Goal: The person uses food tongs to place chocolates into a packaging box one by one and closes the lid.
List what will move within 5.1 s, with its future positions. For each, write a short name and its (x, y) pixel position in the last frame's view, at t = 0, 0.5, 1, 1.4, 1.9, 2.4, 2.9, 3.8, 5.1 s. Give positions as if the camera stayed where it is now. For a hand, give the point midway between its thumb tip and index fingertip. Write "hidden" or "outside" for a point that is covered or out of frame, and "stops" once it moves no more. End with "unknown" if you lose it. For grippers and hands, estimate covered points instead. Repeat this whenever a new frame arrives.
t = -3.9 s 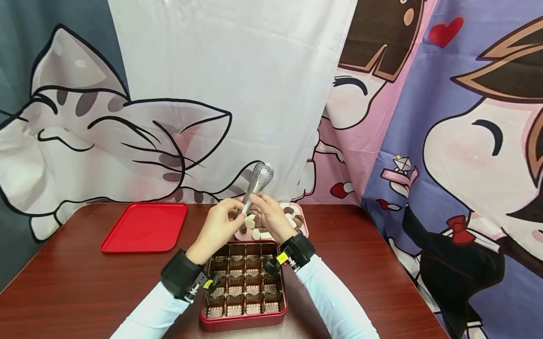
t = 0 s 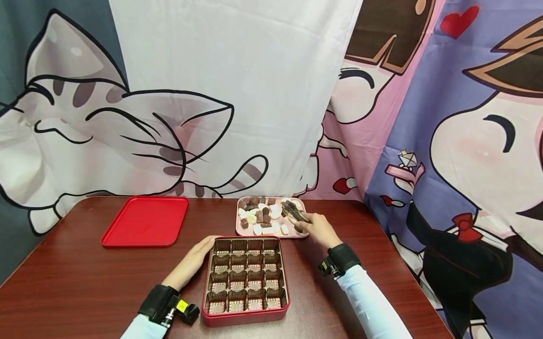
metal food tongs: (296, 214) (278, 212) (251, 223) (239, 241) (237, 245) (243, 240) (253, 226) (257, 222) (260, 219)
dark square chocolate: (285, 212) (264, 209) (234, 221) (220, 242) (220, 247) stops
right hand: (288, 221) (271, 219) (245, 229) (235, 244) (233, 249) (237, 243) (249, 229) (254, 231) (257, 224)

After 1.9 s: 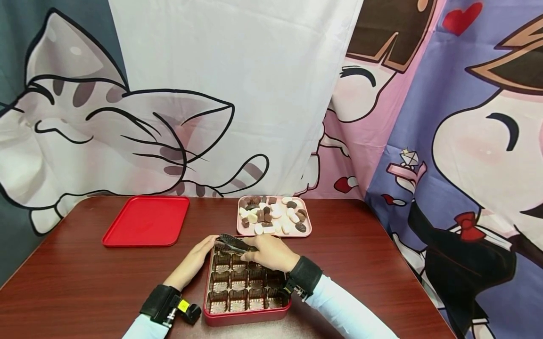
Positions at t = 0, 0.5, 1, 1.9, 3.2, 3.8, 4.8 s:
metal food tongs: (238, 245) (244, 240) (254, 226) (258, 222) (261, 219) (261, 240) (259, 246)
small brown chocolate: (245, 222) (245, 222) (245, 222) (245, 222) (247, 218) (243, 240) (242, 248)
right hand: (234, 249) (238, 242) (250, 229) (255, 230) (258, 223) (259, 246) (255, 251)

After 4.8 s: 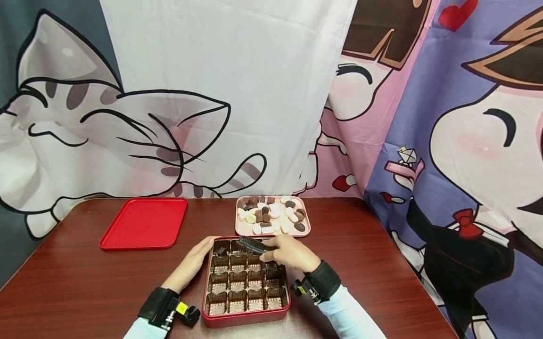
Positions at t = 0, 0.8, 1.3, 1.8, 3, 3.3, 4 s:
metal food tongs: (258, 247) (271, 225) (276, 218) (270, 219) (271, 214) (273, 213) (280, 227)
brown rectangular chocolate: (259, 216) (259, 216) (259, 216) (259, 216) (261, 213) (262, 210) (263, 226)
right hand: (254, 251) (266, 234) (270, 227) (265, 226) (266, 221) (266, 224) (277, 235)

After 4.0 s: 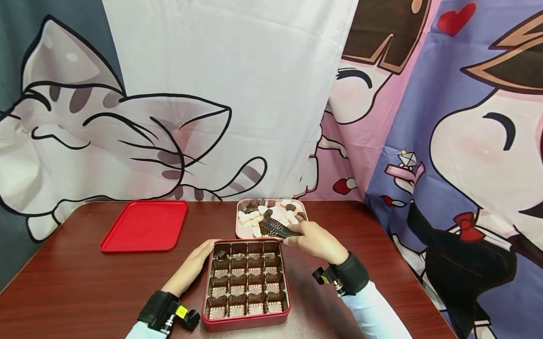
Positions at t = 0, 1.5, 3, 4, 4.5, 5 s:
metal food tongs: (281, 230) (278, 230) (262, 223) (268, 220) (277, 221) (284, 234)
brown rectangular chocolate: (264, 229) (254, 252) stops
round white chocolate: (255, 222) (255, 222) (255, 222) (258, 219) (264, 220) (270, 232)
right hand: (278, 238) (271, 238) (260, 233) (262, 228) (273, 234) (279, 245)

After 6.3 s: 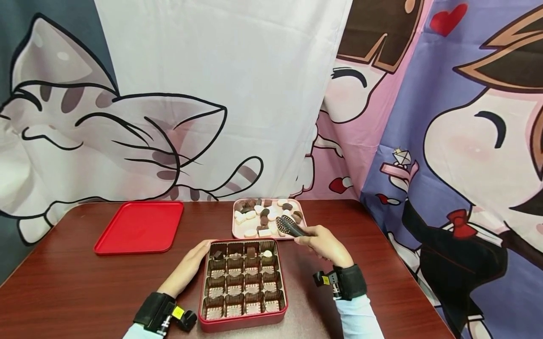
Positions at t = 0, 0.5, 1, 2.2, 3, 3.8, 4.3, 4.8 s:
metal food tongs: (294, 229) (295, 228) (290, 233) (294, 228) (291, 249) (287, 258) (289, 247) (285, 234)
oval white chocolate: hidden (281, 231) (281, 231) (283, 226) (275, 252) (268, 268) stops
right hand: (288, 240) (288, 237) (285, 243) (288, 239) (289, 256) (287, 262) (285, 256) (282, 240)

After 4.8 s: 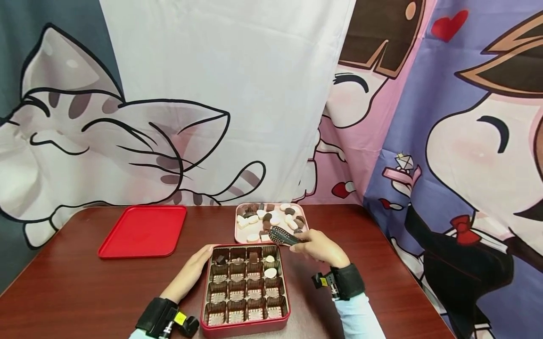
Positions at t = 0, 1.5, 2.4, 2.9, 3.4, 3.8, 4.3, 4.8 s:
metal food tongs: (288, 238) (261, 235) (270, 246) (273, 263) (273, 265) (279, 244) (301, 228) (301, 228)
oval white chocolate: (253, 237) (253, 237) (254, 249) (256, 269) (255, 274) stops
right hand: (284, 245) (262, 240) (270, 250) (272, 266) (272, 267) (278, 250) (297, 234) (297, 234)

